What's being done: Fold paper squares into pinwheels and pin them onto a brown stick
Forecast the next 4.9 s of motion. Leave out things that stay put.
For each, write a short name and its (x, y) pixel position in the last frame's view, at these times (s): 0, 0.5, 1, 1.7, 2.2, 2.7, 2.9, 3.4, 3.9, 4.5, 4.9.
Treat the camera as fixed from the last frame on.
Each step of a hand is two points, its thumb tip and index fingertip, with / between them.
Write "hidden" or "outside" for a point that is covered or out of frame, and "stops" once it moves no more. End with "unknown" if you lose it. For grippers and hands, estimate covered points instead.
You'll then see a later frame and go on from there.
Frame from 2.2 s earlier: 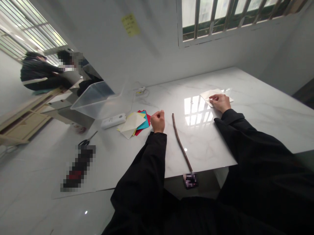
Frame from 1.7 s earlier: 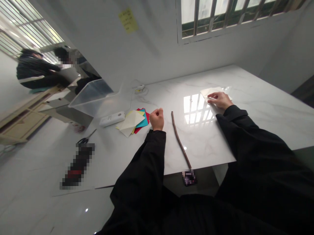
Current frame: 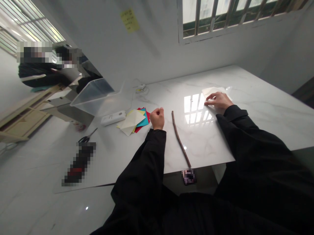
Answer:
creased white paper square: (212, 92) (212, 92) (212, 93) (203, 87) (182, 107) (178, 109) (180, 106) (182, 104) (178, 107) stops
left hand: (161, 108)/(159, 117) (161, 108)/(159, 117) (162, 108)/(160, 116) (163, 107)/(160, 116) (173, 107)/(169, 102) (164, 101)/(167, 103) (162, 100)/(170, 103) (173, 105)/(174, 102) (176, 109)/(173, 106) stops
right hand: (205, 103)/(207, 100) (209, 101)/(208, 100) (210, 98)/(210, 99) (215, 79)/(210, 82) (193, 96)/(193, 97) (184, 105)/(186, 104) (186, 102)/(188, 102) (186, 101)/(189, 101) (184, 103)/(188, 105) (183, 101)/(182, 106) (182, 106)/(184, 110)

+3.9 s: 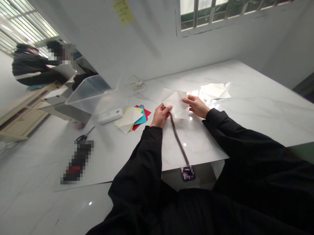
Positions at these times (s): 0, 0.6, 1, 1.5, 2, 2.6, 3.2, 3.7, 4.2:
left hand: (174, 106)/(171, 103) (173, 106)/(170, 103) (174, 107)/(171, 102) (175, 107)/(172, 103) (176, 107)/(172, 103) (175, 108)/(172, 104) (177, 109)/(174, 105) (176, 107)/(174, 108) (177, 109)/(175, 109)
right hand: (182, 100)/(186, 101) (181, 97)/(180, 103) (180, 103)/(182, 107) (180, 103)/(183, 107) (177, 106)/(178, 108) stops

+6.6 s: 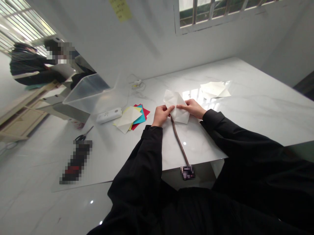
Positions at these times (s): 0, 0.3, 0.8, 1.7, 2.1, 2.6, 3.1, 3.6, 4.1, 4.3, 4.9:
creased white paper square: (176, 106) (176, 107) (177, 107) (179, 102) (179, 102) (178, 107) (177, 107) (182, 99) (182, 100) (182, 100) (179, 98)
left hand: (175, 105)/(173, 110) (176, 105)/(173, 110) (168, 99)/(167, 107) (177, 107)/(173, 111) (179, 111)/(173, 110) (168, 100)/(165, 103) (168, 102)/(162, 105) (178, 112)/(177, 100) (181, 111)/(177, 107) (180, 110)/(178, 108) (181, 108)/(180, 109)
right hand: (175, 106)/(178, 110) (175, 107)/(178, 110) (175, 107)/(177, 110) (178, 101)/(179, 105) (178, 100)/(180, 104) (175, 106)/(177, 109) (176, 107)/(178, 109) (181, 98)/(182, 101) (181, 99)/(181, 101) (181, 100)/(181, 101) (179, 102)/(179, 103)

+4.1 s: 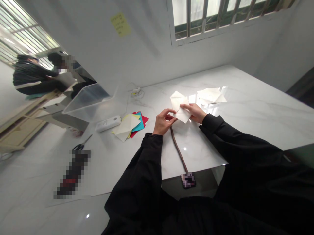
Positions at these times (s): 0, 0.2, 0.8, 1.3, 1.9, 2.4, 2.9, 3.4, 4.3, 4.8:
creased white paper square: (180, 106) (180, 107) (177, 105) (175, 107) (174, 110) (173, 108) (175, 105) (176, 104) (175, 117) (173, 115)
left hand: (180, 117)/(176, 114) (178, 116)/(176, 115) (179, 115)/(178, 116) (179, 114)/(164, 101) (176, 113)/(174, 110) (176, 112)/(174, 111) (174, 113)/(170, 113) (176, 115)/(171, 117) (171, 113)/(170, 111) (174, 112)/(167, 104)
right hand: (179, 106)/(180, 107) (179, 107)/(179, 108) (177, 109)/(177, 110) (175, 111)/(175, 112) (175, 108)/(176, 113) (174, 112)/(175, 114) (177, 108)/(177, 110) (177, 107)/(178, 109) (174, 118)/(175, 119) (173, 115)/(173, 114)

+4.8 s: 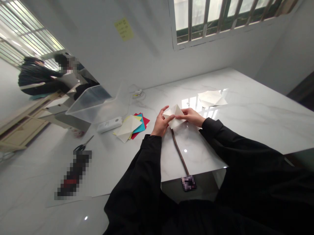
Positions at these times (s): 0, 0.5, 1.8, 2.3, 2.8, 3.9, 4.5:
left hand: (175, 115)/(168, 106) (176, 117)/(170, 111) (176, 118)/(173, 112) stops
right hand: (174, 117)/(174, 116) (177, 109)/(179, 110) (178, 109)/(181, 110) (177, 110)/(183, 111) (176, 118)/(177, 116) (176, 117)/(176, 115) (175, 111)/(175, 115)

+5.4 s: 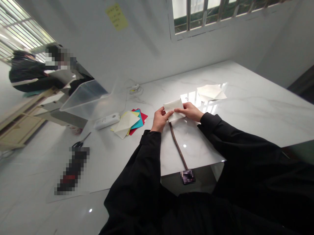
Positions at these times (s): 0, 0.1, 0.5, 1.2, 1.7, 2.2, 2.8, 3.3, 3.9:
creased white paper square: (174, 110) (174, 110) (174, 111) (172, 110) (167, 108) (169, 108) stops
left hand: (175, 111)/(171, 106) (175, 111)/(171, 107) (174, 110)/(171, 107) (173, 111)/(171, 108) (168, 108)/(165, 106) stops
right hand: (174, 110)/(175, 112) (173, 110)/(174, 112) (173, 111)/(174, 112) (173, 110)/(175, 112) (184, 101)/(186, 97) (187, 98)/(188, 98) (189, 93)/(189, 93) (183, 97)/(185, 98) (180, 100)/(182, 101)

